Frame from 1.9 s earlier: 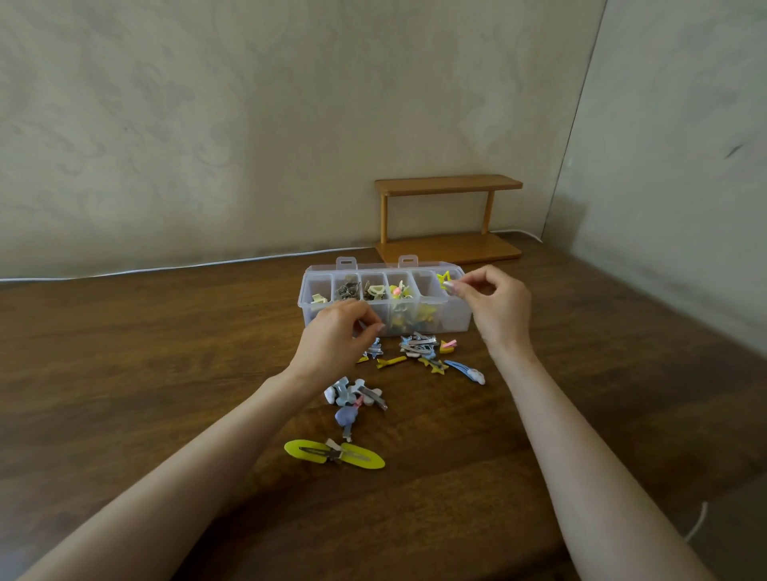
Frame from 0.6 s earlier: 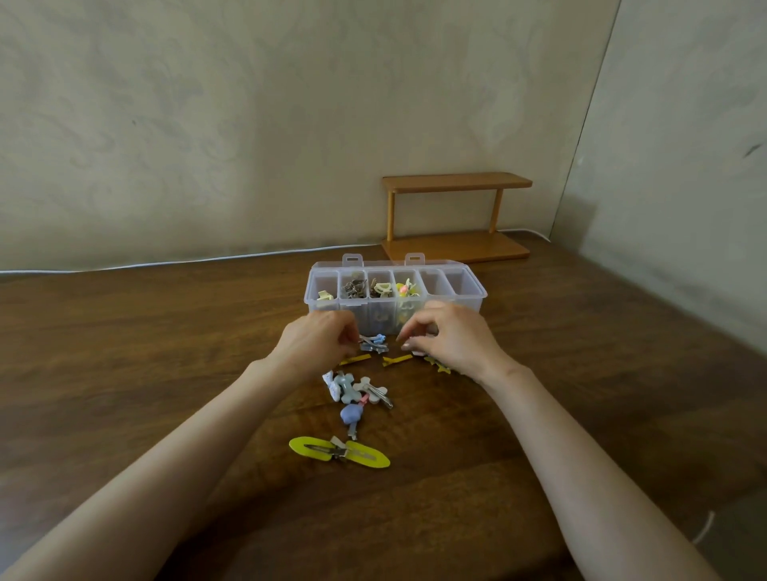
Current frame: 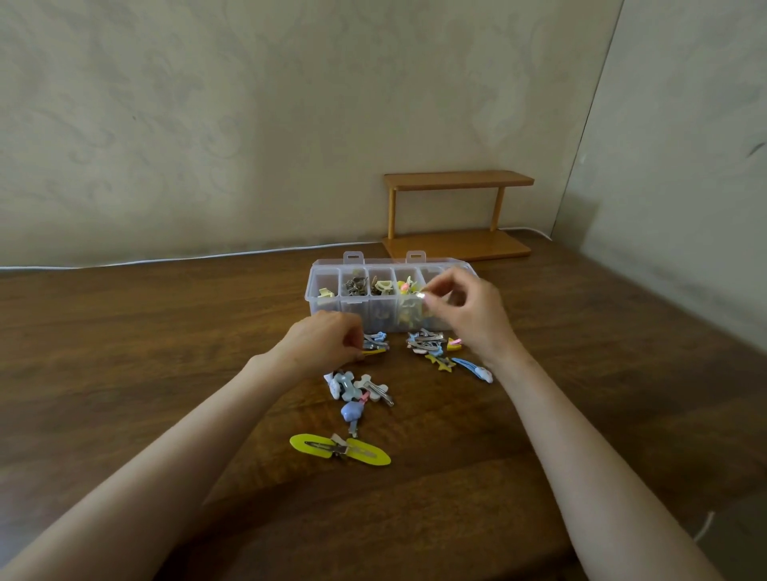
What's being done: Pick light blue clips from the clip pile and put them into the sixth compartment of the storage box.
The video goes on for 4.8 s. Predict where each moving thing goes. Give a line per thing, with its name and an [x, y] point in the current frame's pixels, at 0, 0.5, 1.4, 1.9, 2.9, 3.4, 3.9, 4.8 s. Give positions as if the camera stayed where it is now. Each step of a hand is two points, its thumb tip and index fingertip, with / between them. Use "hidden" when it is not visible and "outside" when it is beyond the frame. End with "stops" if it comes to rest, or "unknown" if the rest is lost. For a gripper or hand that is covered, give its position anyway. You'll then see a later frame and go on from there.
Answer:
slim yellow clip: [373, 352] [390, 338] [426, 288] [443, 288] hidden hidden hidden hidden
light blue star clip: [417, 340] [417, 340] [417, 340] [417, 340] [424, 339] [431, 324] [469, 284] hidden
light blue star clip: [376, 338] [376, 338] [376, 338] [376, 338] [382, 336] hidden hidden [413, 327]
left hand: [364, 349]/[362, 342] [377, 336]/[375, 328] [377, 316]/[376, 313] [369, 325]/[368, 321] [375, 342]/[379, 332] [385, 336]/[392, 333] [391, 341]/[396, 332] [396, 316]/[406, 315]
right hand: [420, 299]/[424, 294] [454, 274]/[456, 253] [441, 285]/[441, 290] [449, 260]/[449, 259] [436, 342]/[443, 335] [441, 327]/[449, 320] [476, 271]/[481, 263] [423, 329]/[415, 315]

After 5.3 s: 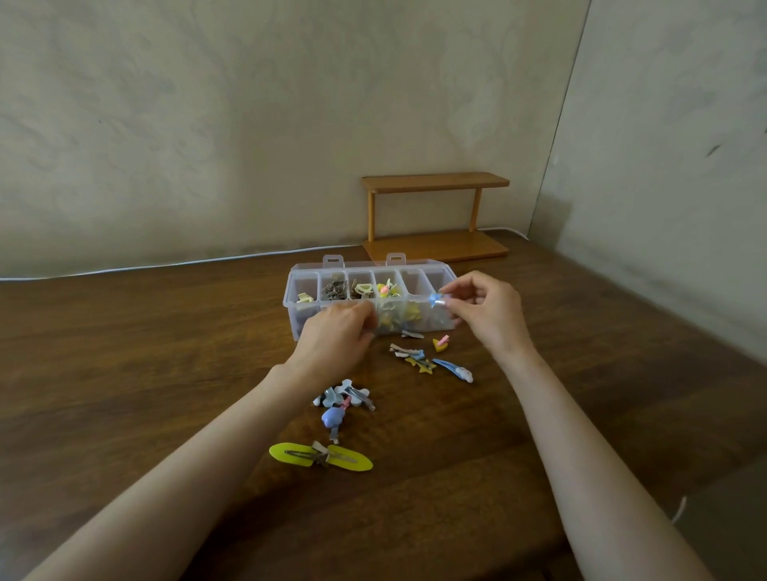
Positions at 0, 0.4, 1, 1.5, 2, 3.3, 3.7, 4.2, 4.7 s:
light blue star clip: hidden hidden [370, 350] [381, 345] [385, 349] [392, 389] [407, 344] hidden hidden
pale blue and white clip: [407, 352] [407, 352] [404, 352] [424, 321] [458, 277] hidden hidden hidden hidden
left hand: [371, 326]/[374, 319] [357, 330]/[362, 321] [370, 340]/[372, 330] [374, 342]/[381, 330] [376, 340]/[386, 333] [378, 331]/[381, 327] [378, 333]/[381, 326] [385, 337]/[387, 333] [387, 341]/[391, 335]
right hand: [443, 301]/[442, 292] [461, 280]/[459, 260] [401, 358]/[406, 344] [431, 315]/[429, 311] [471, 278]/[470, 260] [390, 393]/[376, 368] [396, 350]/[399, 345] [462, 287]/[460, 267] [409, 354]/[413, 339]

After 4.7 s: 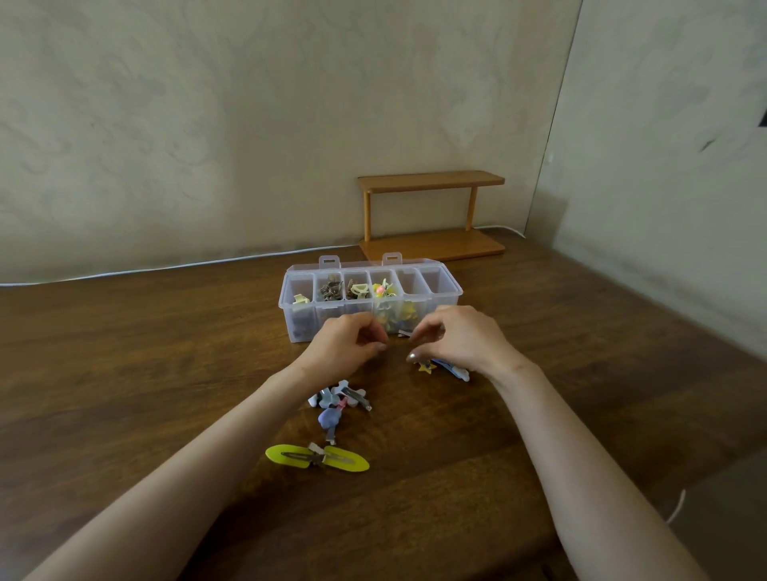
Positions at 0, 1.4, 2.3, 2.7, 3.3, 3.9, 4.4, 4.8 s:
yellow double-star clip: [422, 364] [398, 325] [454, 280] hidden hidden hidden hidden hidden
small silvery clip: [405, 333] [405, 333] [405, 333] [405, 333] [429, 304] [452, 276] hidden hidden
white bone-shaped clip: [352, 394] [352, 394] [352, 394] [352, 394] [352, 394] [354, 401] [361, 378] [358, 373]
left hand: [383, 341]/[387, 335] [395, 329]/[396, 335] [391, 337]/[398, 330] [398, 357]/[402, 328] [391, 360]/[395, 335] [363, 399]/[356, 381] [379, 372]/[368, 367] [374, 358]/[371, 353]
right hand: [405, 353]/[409, 339] [414, 316]/[399, 309] [465, 281]/[463, 269] [445, 288]/[441, 289] [405, 340]/[408, 334] [453, 274]/[451, 277] [447, 264]/[448, 267] [430, 324]/[439, 327]

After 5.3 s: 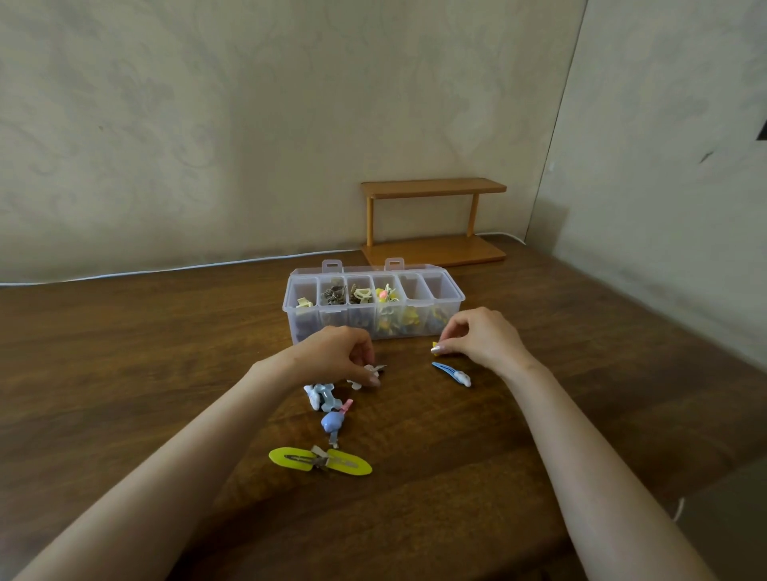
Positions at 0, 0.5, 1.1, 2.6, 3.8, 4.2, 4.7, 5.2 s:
yellow and pink clip: [436, 346] [435, 309] hidden hidden hidden hidden hidden hidden
blue teardrop snap clip: [453, 374] [453, 374] [453, 374] [413, 283] hidden hidden hidden hidden
white bone-shaped clip: [366, 375] [382, 365] [389, 365] [380, 368] [391, 362] [457, 279] hidden hidden
left hand: [379, 379]/[374, 362] [386, 363]/[387, 348] [400, 364]/[399, 346] [408, 266]/[402, 269] [353, 301]/[351, 303] [359, 309]/[363, 306] [358, 313]/[364, 310] [326, 335]/[328, 332]
right hand: [432, 346]/[438, 344] [435, 315]/[440, 310] [451, 266]/[452, 262] [475, 283]/[468, 279] [395, 367]/[393, 349] [469, 285]/[468, 270] [461, 291]/[453, 273] [386, 317]/[373, 310]

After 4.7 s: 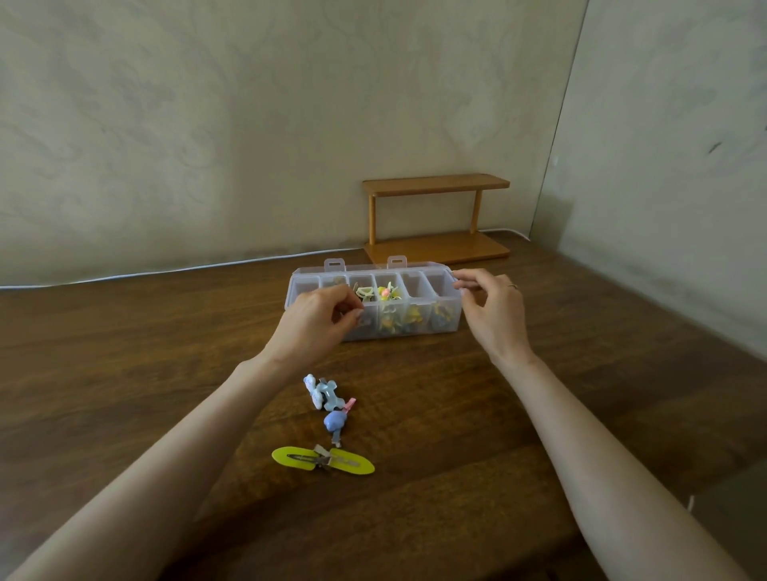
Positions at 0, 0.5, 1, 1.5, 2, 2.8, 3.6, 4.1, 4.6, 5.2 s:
light blue bone-shaped clip: [331, 395] [331, 395] [335, 385] [395, 335] [454, 268] hidden hidden hidden hidden hidden
white bow clip: [313, 391] [313, 391] [312, 393] [363, 368] [383, 358] [378, 358] [444, 273] [440, 293] stops
small pink clip: [349, 404] [349, 404] [349, 404] [349, 404] [349, 404] [349, 404] [359, 378] [365, 362] [359, 335] [382, 314]
left hand: [360, 312]/[366, 309] [328, 334]/[330, 330] [312, 396]/[315, 380] [356, 361]/[353, 357] [365, 356]/[368, 344] [359, 356]/[364, 343] [374, 394]/[369, 388] [377, 355]/[371, 359] [364, 331]/[366, 338] [366, 334]/[366, 335]
right hand: [464, 288]/[456, 270] [388, 315]/[375, 309] [325, 404]/[325, 370] [396, 317]/[401, 314] [463, 261]/[462, 257] [380, 360]/[384, 345] [453, 272]/[450, 267] [444, 268]/[437, 268] [363, 342]/[360, 326] [385, 314]/[386, 314]

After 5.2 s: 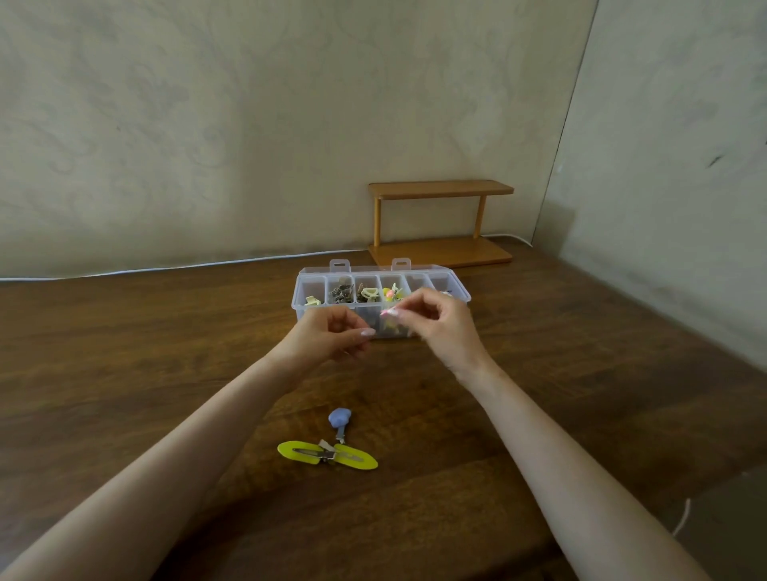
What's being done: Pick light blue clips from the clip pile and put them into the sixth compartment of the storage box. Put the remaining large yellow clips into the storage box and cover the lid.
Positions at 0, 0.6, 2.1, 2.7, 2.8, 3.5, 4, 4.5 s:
small pink clip: [388, 314] [456, 275] hidden hidden hidden hidden hidden hidden
periwinkle shell clip: [339, 418] [339, 418] [365, 348] [443, 276] [440, 282] hidden hidden hidden
large yellow oval clip: [301, 452] [301, 452] [301, 452] [301, 452] [301, 452] [301, 452] [324, 447] [355, 318]
large yellow oval clip: [355, 456] [355, 456] [355, 456] [355, 456] [355, 456] [355, 456] [368, 449] [403, 336]
left hand: [371, 334]/[371, 334] [363, 384]/[349, 383] [374, 338]/[366, 341] [370, 335]/[372, 338] [369, 335]/[370, 337] [341, 407]/[332, 402] [323, 456]/[316, 444] [352, 327]/[361, 314]
right hand: [390, 314]/[391, 314] [459, 271]/[456, 272] [371, 347]/[375, 337] [450, 268]/[455, 275] [448, 273]/[449, 278] [352, 410]/[350, 398] [344, 467]/[345, 431] [401, 316]/[397, 307]

